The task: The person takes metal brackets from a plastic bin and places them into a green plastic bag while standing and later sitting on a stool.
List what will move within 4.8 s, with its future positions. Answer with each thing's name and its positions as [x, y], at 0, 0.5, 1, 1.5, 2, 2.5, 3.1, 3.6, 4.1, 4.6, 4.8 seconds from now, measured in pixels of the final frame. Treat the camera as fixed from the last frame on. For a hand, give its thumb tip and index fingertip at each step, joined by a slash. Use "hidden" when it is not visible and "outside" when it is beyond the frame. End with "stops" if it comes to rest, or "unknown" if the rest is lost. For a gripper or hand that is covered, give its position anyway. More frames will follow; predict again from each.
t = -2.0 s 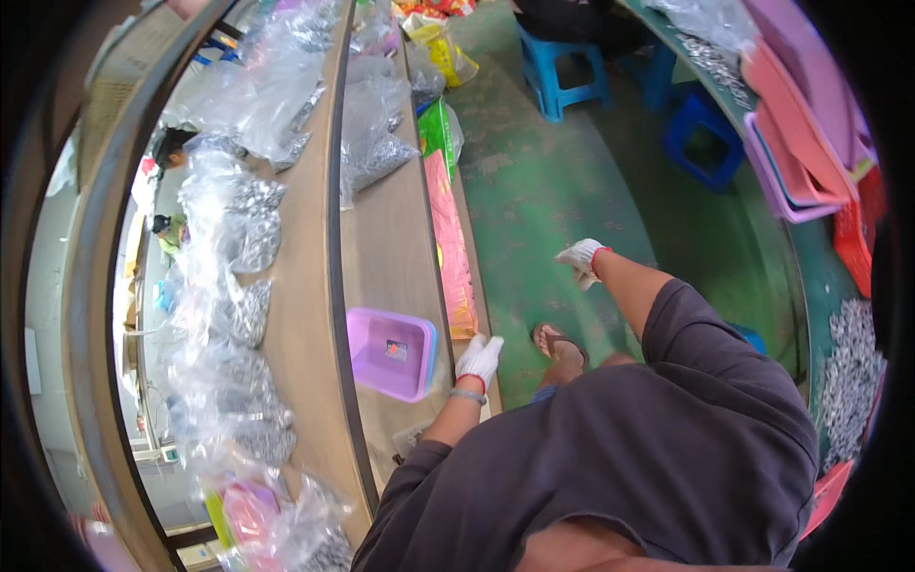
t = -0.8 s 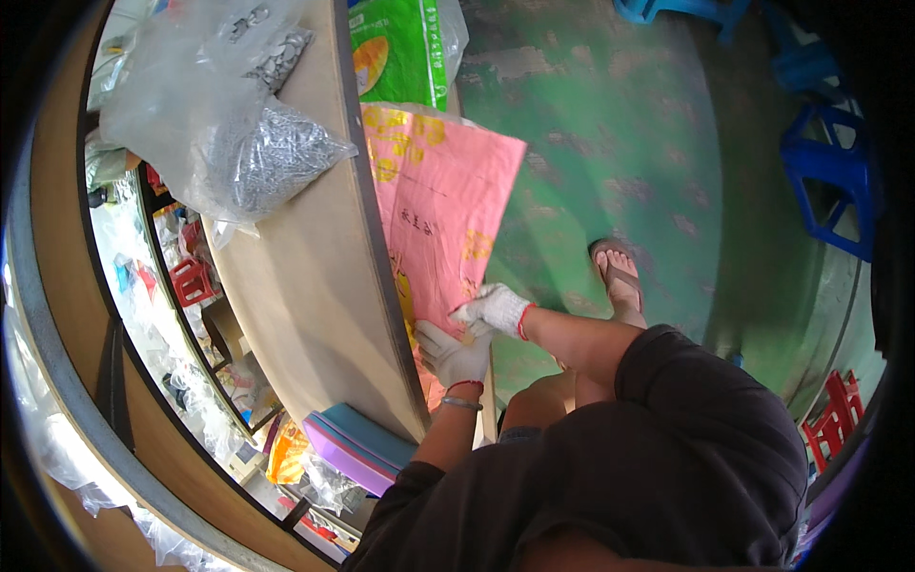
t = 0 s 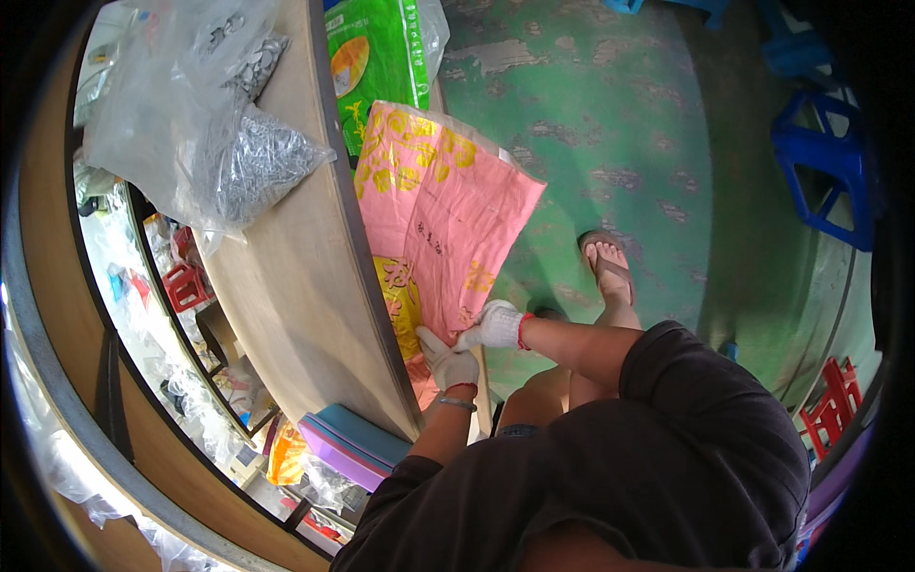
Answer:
pink woven sack: [436, 229] [404, 244] [385, 312] [385, 266] [459, 308] stops
green plastic sack: [379, 60] [379, 60] [381, 90] [492, 98] [694, 223] [680, 320] [675, 549] outside outside outside outside
left hand: [460, 342]/[416, 331] [439, 362]/[418, 359] [433, 376]/[419, 375] [444, 337]/[410, 348] [476, 289]/[510, 284] [470, 294]/[483, 268] [679, 522]/[667, 484] [606, 564]/[592, 534] [581, 531]/[566, 512] [605, 556]/[607, 541] [622, 569]/[625, 558]
right hand: [459, 353]/[481, 338] [494, 297]/[501, 274] [394, 153]/[403, 132] [582, 112]/[580, 96] [710, 141]/[707, 123] [800, 222]/[792, 205] outside [628, 535]/[627, 529] [592, 548]/[593, 544] [588, 566]/[590, 560] outside/[598, 571]

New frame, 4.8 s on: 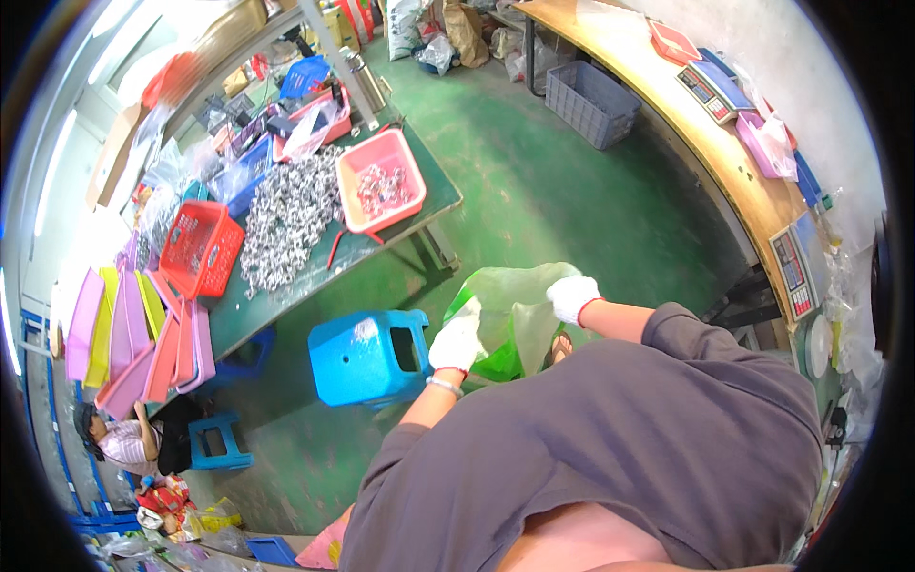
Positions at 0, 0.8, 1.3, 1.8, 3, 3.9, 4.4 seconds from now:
green plastic sack: [512, 317] [549, 123] [510, 58] [460, 22] [355, 12] [292, 35] [269, 37]
left hand: [476, 322]/[476, 322] [509, 122]/[507, 123] [465, 46]/[462, 58] [412, 17]/[422, 17] [331, 4]/[334, 4] [284, 15]/[285, 18] [243, 41]/[246, 41]
right hand: [563, 303]/[560, 303] [606, 113]/[601, 111] [545, 40]/[545, 40] [495, 9]/[495, 9] [380, 2]/outside [302, 30]/[301, 32] [274, 26]/[275, 29]

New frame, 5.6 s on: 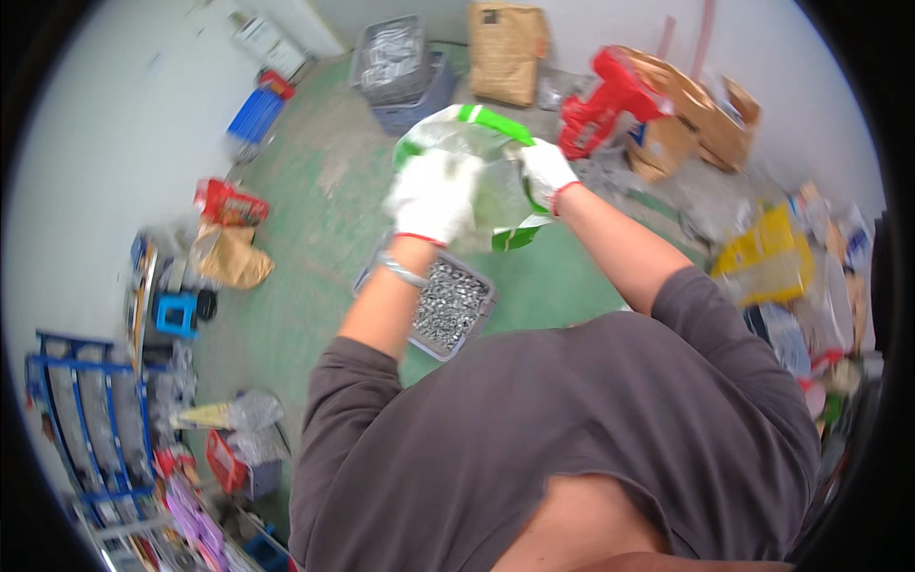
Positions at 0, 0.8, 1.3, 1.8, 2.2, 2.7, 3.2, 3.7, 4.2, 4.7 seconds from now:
green plastic sack: [486, 172] [436, 76] [355, 65] [306, 96] [297, 101] [300, 86] [309, 66] [325, 75] [358, 88] [366, 82]
left hand: [482, 166]/[452, 171] [406, 143]/[407, 139] [347, 130]/[342, 126] [297, 124]/[294, 126] [309, 126]/[309, 150] [322, 154]/[322, 162] [309, 132]/[307, 128] [325, 139]/[327, 135] [376, 135]/[369, 142] [405, 110]/[397, 118]
right hand: [512, 153]/[506, 153] [457, 64]/[449, 66] [385, 65]/[378, 53] [343, 79]/[337, 86] [319, 122]/[315, 125] [329, 94]/[327, 101] [333, 92]/[331, 96] [361, 78]/[371, 73] [418, 62]/[418, 64] [391, 74]/[379, 75]

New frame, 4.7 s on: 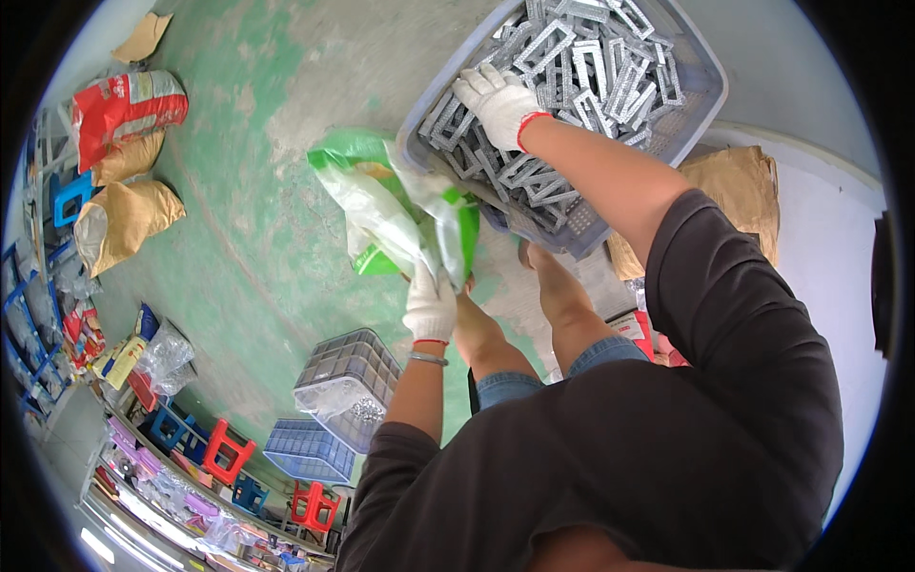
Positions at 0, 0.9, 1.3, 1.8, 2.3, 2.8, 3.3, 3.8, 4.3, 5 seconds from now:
green plastic sack: [396, 204] [380, 221] [367, 225] [389, 249] [426, 313] stops
bunch of rectangular metal brackets: hidden hidden hidden [480, 128] [518, 117] [558, 190] [588, 568] outside outside [325, 569]
left hand: [441, 279]/[419, 263] [420, 262]/[404, 280] [377, 286]/[371, 278] [367, 304]/[359, 290] [420, 283]/[355, 257] [530, 258]/[502, 176] outside unknown
right hand: [491, 110]/[460, 82] [492, 106]/[476, 92] [490, 109]/[479, 96] [521, 140]/[516, 112] [542, 164]/[532, 125] [604, 294]/[575, 172] [723, 475]/[773, 382] unknown

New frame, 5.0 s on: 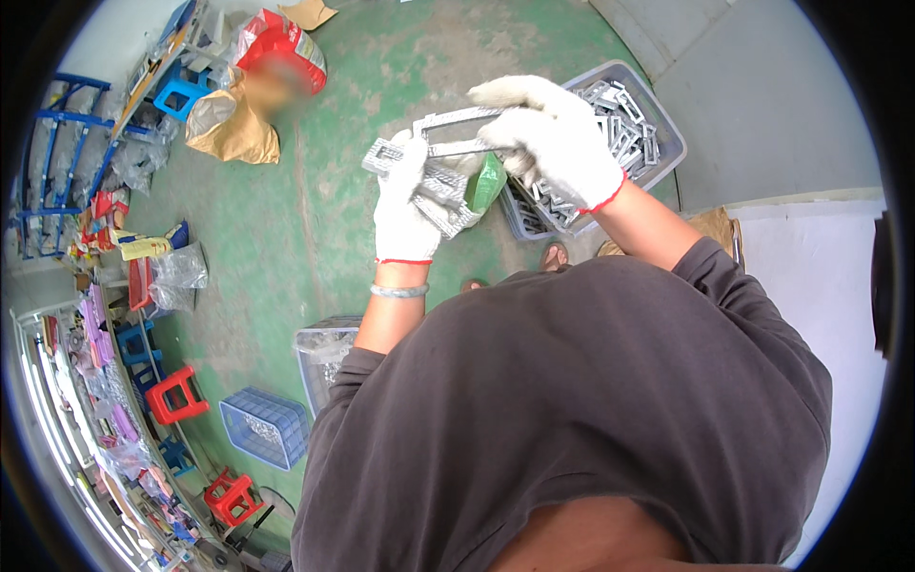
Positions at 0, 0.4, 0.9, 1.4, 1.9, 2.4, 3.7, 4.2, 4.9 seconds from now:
bunch of rectangular metal brackets: [429, 174] [401, 203] [405, 242] [410, 197] [424, 200] [445, 186] [425, 204] [444, 191] [471, 212]
left hand: [409, 152]/[421, 134] [374, 173]/[391, 161] [362, 213]/[395, 210] [365, 191]/[405, 173] [370, 180]/[410, 164] [416, 168]/[431, 157] [374, 189]/[397, 166] [379, 172]/[406, 143] [406, 206]/[399, 190]
right hand: [498, 124]/[484, 100] [517, 96]/[501, 101] [463, 176]/[465, 172] [430, 224]/[427, 186] [453, 195]/[433, 184] [468, 172]/[454, 173] [463, 192]/[453, 205] [496, 181]/[463, 163] [505, 211]/[487, 194]

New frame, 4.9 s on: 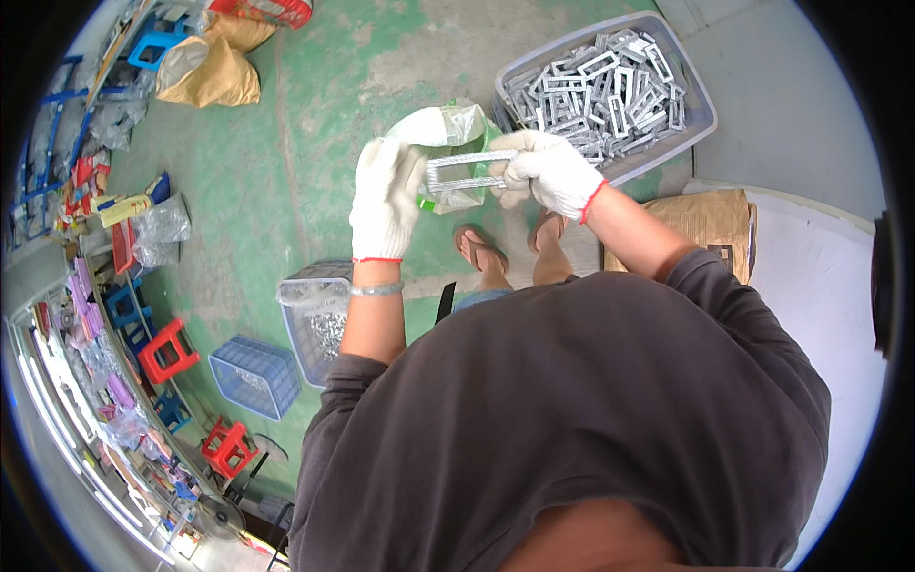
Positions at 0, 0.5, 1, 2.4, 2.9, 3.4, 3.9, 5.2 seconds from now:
bunch of rectangular metal brackets: hidden hidden hidden [658, 77] [671, 54] [652, 45] [649, 30] [653, 56]
left hand: [389, 164]/[382, 140] [406, 209]/[405, 205] [474, 223]/[467, 220] [633, 96]/[606, 92] [675, 81]/[646, 24] [636, 59]/outside [639, 61]/[614, 2] [596, 35]/[593, 1]
right hand: [511, 172]/[490, 148] [518, 176]/[515, 151] [637, 98]/[631, 71] [670, 72]/[660, 56] [691, 63]/[660, 10] [693, 71]/[659, 15] [691, 26]/[656, 8] [765, 92]/[771, 71]

